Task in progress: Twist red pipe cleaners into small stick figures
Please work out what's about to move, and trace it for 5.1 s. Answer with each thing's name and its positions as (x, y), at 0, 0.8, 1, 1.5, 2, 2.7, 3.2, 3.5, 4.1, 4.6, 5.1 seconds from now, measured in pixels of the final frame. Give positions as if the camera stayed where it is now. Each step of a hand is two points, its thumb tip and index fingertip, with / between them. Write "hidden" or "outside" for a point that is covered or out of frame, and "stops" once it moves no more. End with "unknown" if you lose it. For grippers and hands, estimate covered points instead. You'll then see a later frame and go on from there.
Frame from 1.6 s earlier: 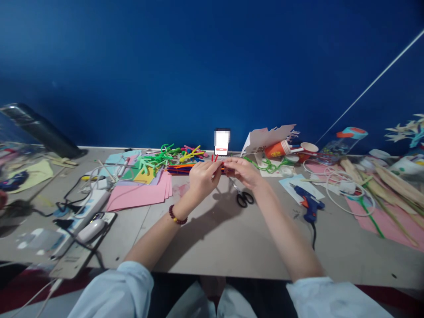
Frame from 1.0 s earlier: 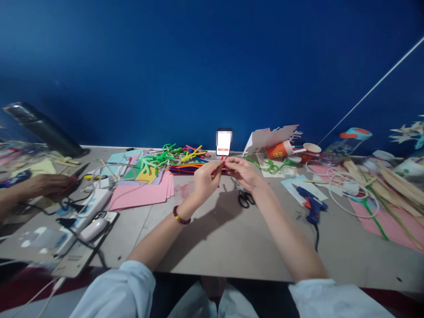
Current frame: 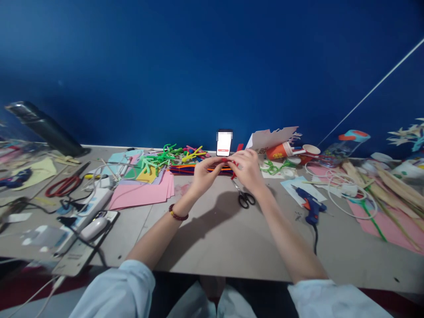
red pipe cleaner stick figure: (232, 157) (238, 155) (238, 156) (238, 158) (239, 158) (239, 158) (239, 159) (239, 159) (231, 178) (220, 175) (216, 178)
left hand: (224, 164)/(226, 160) (221, 165)/(225, 163) (222, 165)/(225, 163) (222, 166)/(225, 164) (224, 166)/(225, 164) (223, 165)/(225, 164) (223, 166)/(223, 164) (223, 166)/(223, 164) (223, 164)/(222, 162) (217, 157)/(214, 157) (228, 165)/(225, 165)

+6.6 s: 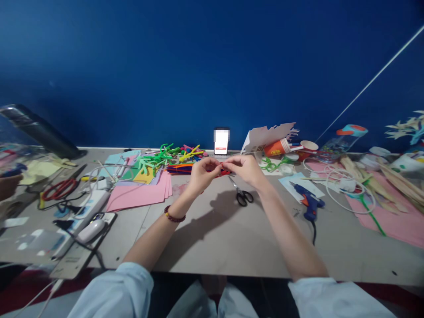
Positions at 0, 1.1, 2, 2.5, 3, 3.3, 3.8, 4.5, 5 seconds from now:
red pipe cleaner stick figure: (221, 170) (222, 169) (221, 168) (216, 174) (212, 180) (212, 178) (218, 180) (217, 177) (225, 158)
left hand: (223, 166)/(219, 168) (221, 166)/(218, 168) (222, 165)/(224, 163) (222, 166)/(223, 165) (223, 163)/(222, 164) (222, 162)/(218, 159) (224, 165)/(219, 158) (221, 164)/(219, 157) (220, 163)/(219, 161)

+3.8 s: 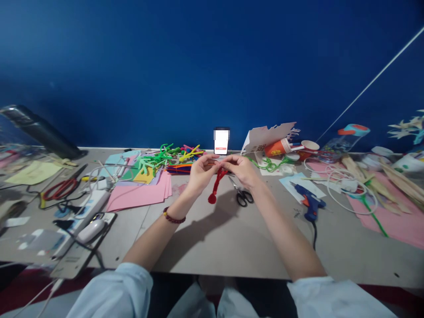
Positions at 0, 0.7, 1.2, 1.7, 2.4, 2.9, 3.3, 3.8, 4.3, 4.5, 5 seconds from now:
red pipe cleaner stick figure: (217, 180) (217, 177) (225, 159) (231, 156) (233, 157) (231, 155) (232, 156) (232, 160) (228, 166) (227, 166) (221, 168)
left hand: (223, 165)/(218, 158) (221, 164)/(219, 157) (219, 163)/(218, 161) (216, 164)/(219, 163) (213, 158)/(217, 164) (220, 165)/(219, 172) (221, 166)/(219, 173) (211, 159)/(211, 167) (205, 156)/(210, 157) (207, 157)/(209, 156) (207, 154)/(207, 154)
right hand: (220, 164)/(222, 163) (223, 157)/(220, 159) (222, 163)/(217, 162) (223, 162)/(218, 162) (226, 159)/(222, 160) (226, 160)/(221, 163) (226, 160)/(221, 164) (233, 151)/(231, 149) (225, 157)/(223, 160) (224, 157)/(222, 160) (220, 162)/(221, 167)

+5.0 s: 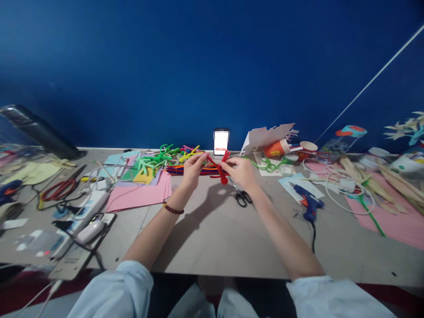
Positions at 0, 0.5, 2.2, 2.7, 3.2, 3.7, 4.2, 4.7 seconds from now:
red pipe cleaner stick figure: (221, 169) (219, 174) (203, 168) (203, 168) (203, 167) (204, 161) (209, 158) (209, 159)
long red pipe cleaner: hidden hidden (213, 167) (233, 162) (273, 144) (233, 169) (238, 180) (236, 185)
left hand: (207, 155)/(207, 155) (209, 156)/(209, 158) (204, 165)/(205, 169) (203, 164)/(204, 168) (203, 164)/(202, 167) (203, 159)/(204, 163) (211, 159)/(211, 155) (211, 160)/(213, 155)
right hand: (220, 163)/(221, 167) (219, 165)/(220, 170) (225, 165)/(222, 166) (246, 156)/(248, 156) (301, 129)/(302, 129) (219, 154)/(222, 155) (217, 160)/(219, 163) (213, 157)/(215, 159)

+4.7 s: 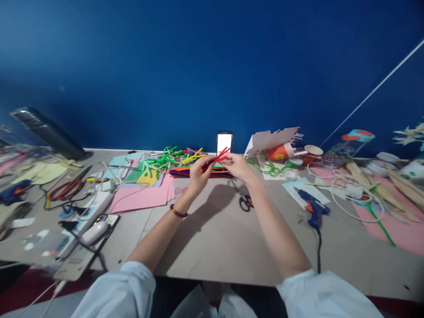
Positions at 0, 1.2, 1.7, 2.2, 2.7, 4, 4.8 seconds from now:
red pipe cleaner stick figure: (213, 163) (212, 173) (217, 178) (216, 176) (209, 166) (213, 165) (216, 162)
long red pipe cleaner: (240, 189) (193, 169) (193, 143) (185, 143) (237, 203) (240, 191) (242, 192)
left hand: (214, 163)/(216, 158) (217, 170)/(214, 173) (224, 177)/(218, 180) (222, 174)/(218, 178) (210, 167)/(212, 168) (215, 168)/(218, 165) (215, 165)/(216, 161)

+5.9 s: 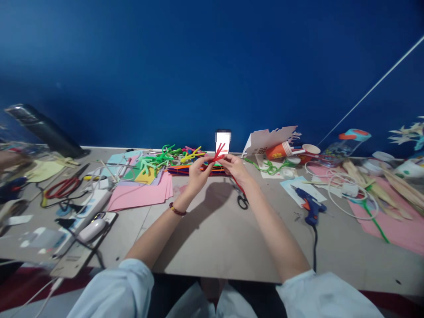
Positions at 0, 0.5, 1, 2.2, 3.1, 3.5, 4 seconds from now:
red pipe cleaner stick figure: (214, 160) (210, 158) (215, 160) (213, 163) (216, 170) (218, 168) (216, 166)
long red pipe cleaner: (237, 183) (235, 181) (238, 185) (233, 187) (240, 187) (247, 181) (241, 184)
left hand: (213, 162)/(214, 159) (212, 160)/(211, 156) (216, 164)/(214, 158) (212, 164)/(214, 161) (218, 171)/(219, 173) (221, 170)/(218, 167) (219, 166)/(219, 168)

